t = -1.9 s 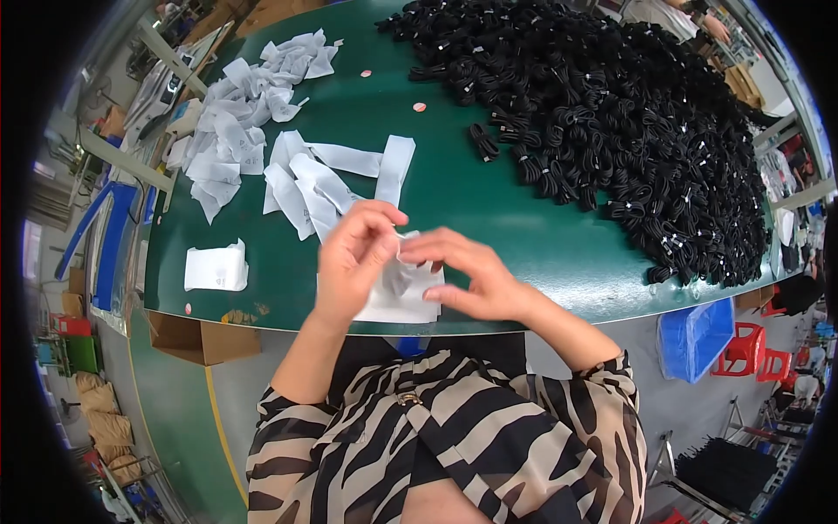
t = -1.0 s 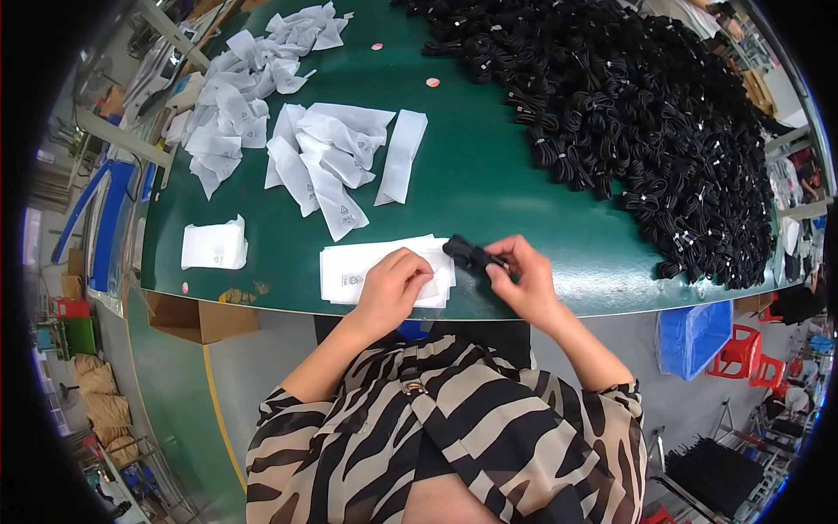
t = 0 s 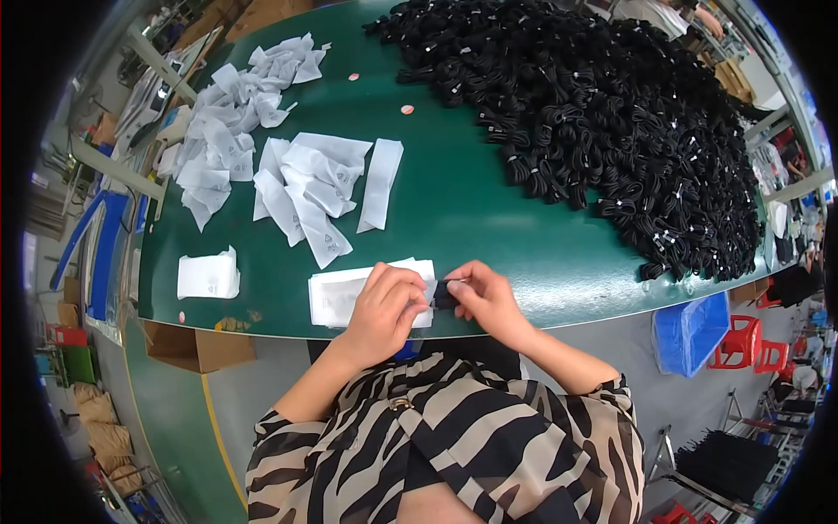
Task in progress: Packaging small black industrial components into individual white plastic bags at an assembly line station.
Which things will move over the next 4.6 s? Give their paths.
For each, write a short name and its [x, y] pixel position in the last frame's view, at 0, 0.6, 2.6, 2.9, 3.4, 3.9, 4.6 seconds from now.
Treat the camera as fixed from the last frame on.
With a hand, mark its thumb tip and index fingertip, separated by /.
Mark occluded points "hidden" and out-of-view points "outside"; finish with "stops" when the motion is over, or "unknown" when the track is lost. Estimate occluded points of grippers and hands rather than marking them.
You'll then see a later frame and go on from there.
coiled black cable: hidden hidden [424, 293] [390, 250] hidden hidden hidden
coiled black cable: hidden hidden [530, 182] [530, 182] [519, 180] [497, 223] [448, 319]
white plastic bag: [367, 295] [375, 239] hidden hidden hidden hidden hidden
white plastic bag: hidden [383, 297] [403, 301] [382, 268] [327, 168] stops
left hand: [418, 304]/[414, 301] [334, 211]/[340, 212] [400, 293]/[394, 291] [366, 241]/[364, 239] [273, 180]/[266, 167] [415, 304]/[414, 298] [414, 307]/[412, 306]
right hand: [446, 296]/[445, 285] [441, 250]/[441, 219] [419, 313]/[430, 287] [423, 281]/[432, 259] [507, 209]/[518, 191] [507, 239]/[514, 223] [461, 310]/[456, 312]

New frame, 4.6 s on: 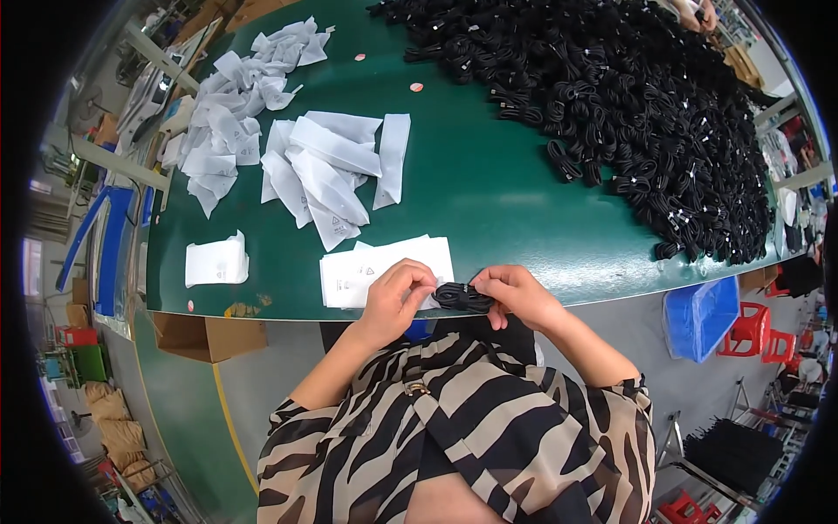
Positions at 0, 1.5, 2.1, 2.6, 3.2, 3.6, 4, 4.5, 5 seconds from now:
coiled black cable: [463, 297] [466, 271] [467, 281] hidden hidden hidden hidden hidden hidden
white plastic bag: [369, 278] [367, 271] [385, 255] [419, 248] hidden hidden hidden hidden hidden
heap of filled white bags: [327, 172] [327, 172] [327, 172] [327, 172] [318, 163] [252, 137] [227, 137] [222, 149] [226, 162]
bunch of coiled black cables: hidden hidden hidden hidden [579, 128] [562, 120] [531, 142] [499, 139] [501, 134]
left hand: [429, 286]/[427, 285] [428, 258]/[425, 257] [442, 267]/[438, 268] [408, 205]/[410, 213] [394, 185]/[406, 156] [300, 136]/[300, 117] [283, 149]/[279, 118] [258, 180]/[259, 158] [372, 310]/[384, 269]
right hand: [476, 288]/[471, 291] [473, 284]/[481, 270] [465, 292]/[467, 272] [439, 268]/[437, 241] [548, 132]/[573, 102] [536, 121]/[557, 87] [511, 140]/[529, 99] [490, 165]/[517, 116] [527, 221]/[531, 210]

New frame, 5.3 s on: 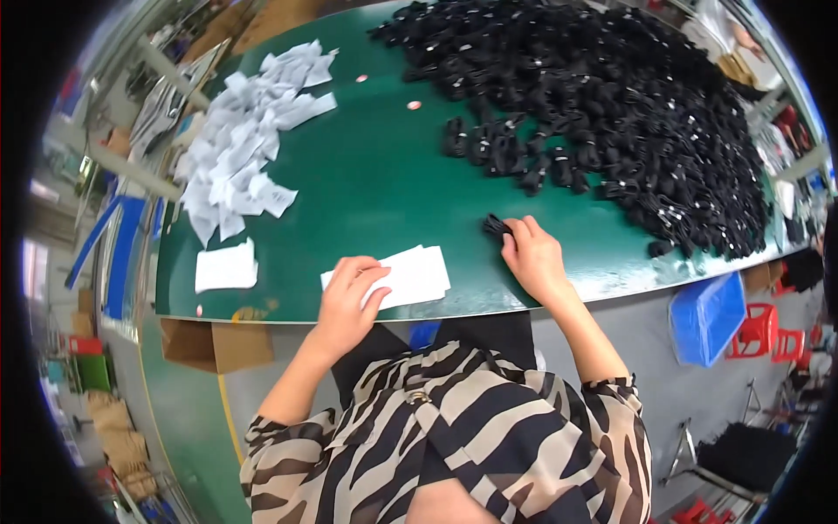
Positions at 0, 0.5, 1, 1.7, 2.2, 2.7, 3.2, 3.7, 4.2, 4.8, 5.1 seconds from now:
coiled black cable: [498, 229] [464, 265] [460, 265] [461, 292] [405, 247] hidden hidden hidden hidden hidden hidden
coiled black cable: [534, 174] [534, 174] [534, 174] [534, 174] [534, 174] [531, 189] [450, 283] [456, 289] hidden hidden hidden
coiled black cable: hidden [508, 157] [508, 157] [508, 157] [508, 157] [508, 157] [508, 157] [508, 157] [508, 157] [517, 162] [502, 215]
white plastic bag: [397, 278] [364, 287] [363, 285] [362, 285] [398, 254] [310, 200] stops
white plastic bag: hidden hidden hidden hidden hidden [357, 284] [357, 287] [358, 286] [413, 288] [323, 173] [323, 173]
white plastic bag: hidden hidden hidden hidden hidden hidden hidden hidden hidden [396, 277] [359, 288]
left hand: [388, 298]/[387, 268] [424, 279]/[421, 275] [425, 281]/[422, 279] [427, 285]/[425, 284] [383, 237]/[386, 236] [416, 282]/[415, 269] [415, 284]/[411, 281] [426, 284]/[422, 281] [420, 266]/[417, 266] [368, 245]/[365, 229] [425, 285]/[421, 282]
right hand: [506, 239]/[505, 225] [479, 258]/[471, 257] [472, 262]/[460, 261] [455, 297]/[448, 276] [438, 279]/[428, 253] [528, 193]/[541, 182] [468, 294]/[458, 272] [448, 299]/[452, 273] [433, 289]/[438, 267] [511, 170]/[525, 159] [501, 229]/[513, 210]

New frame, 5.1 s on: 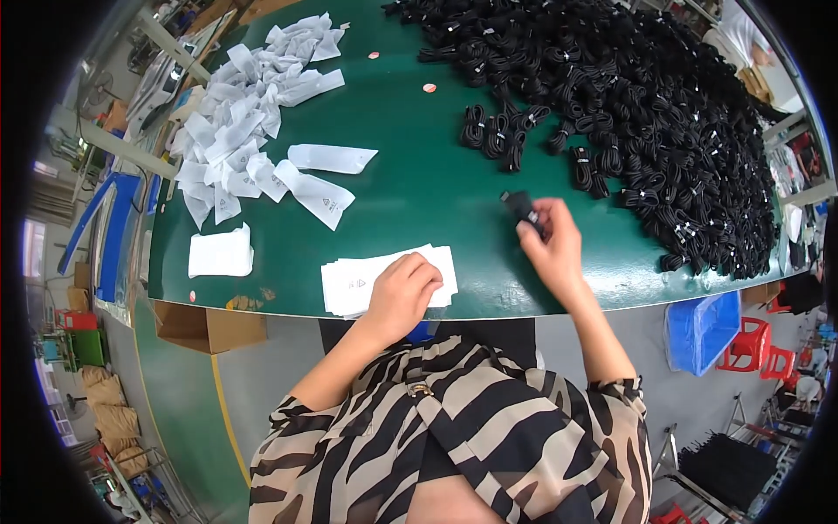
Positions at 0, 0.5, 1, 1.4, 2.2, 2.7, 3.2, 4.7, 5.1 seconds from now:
coiled black cable: [524, 214] [460, 293] [465, 287] [457, 275] hidden hidden hidden hidden hidden
coiled black cable: [581, 168] [581, 168] [581, 168] [581, 168] [586, 162] [495, 252] [471, 303] hidden hidden
coiled black cable: [598, 181] [598, 181] [598, 181] [598, 181] [598, 181] [598, 181] [598, 181] [483, 277] [474, 288]
white plastic bag: [367, 280] [381, 264] [424, 281] [432, 281] [316, 167] stops
white plastic bag: hidden hidden hidden hidden [391, 277] [367, 281] [377, 282] [339, 143] [339, 143]
left hand: [437, 281]/[433, 278] [434, 282]/[431, 279] [435, 283]/[427, 279] [434, 275]/[429, 276] [281, 186]/[278, 171] [431, 285]/[425, 284] [437, 294]/[436, 292] [438, 287]/[434, 285] [431, 288]/[430, 282]
right hand: [521, 229]/[535, 209] [473, 305]/[464, 283] [461, 298]/[469, 274] [452, 291]/[464, 266] [577, 178]/[593, 166] [513, 260]/[509, 249] [478, 305]/[473, 300] [499, 282]/[496, 270] [492, 283]/[484, 285]

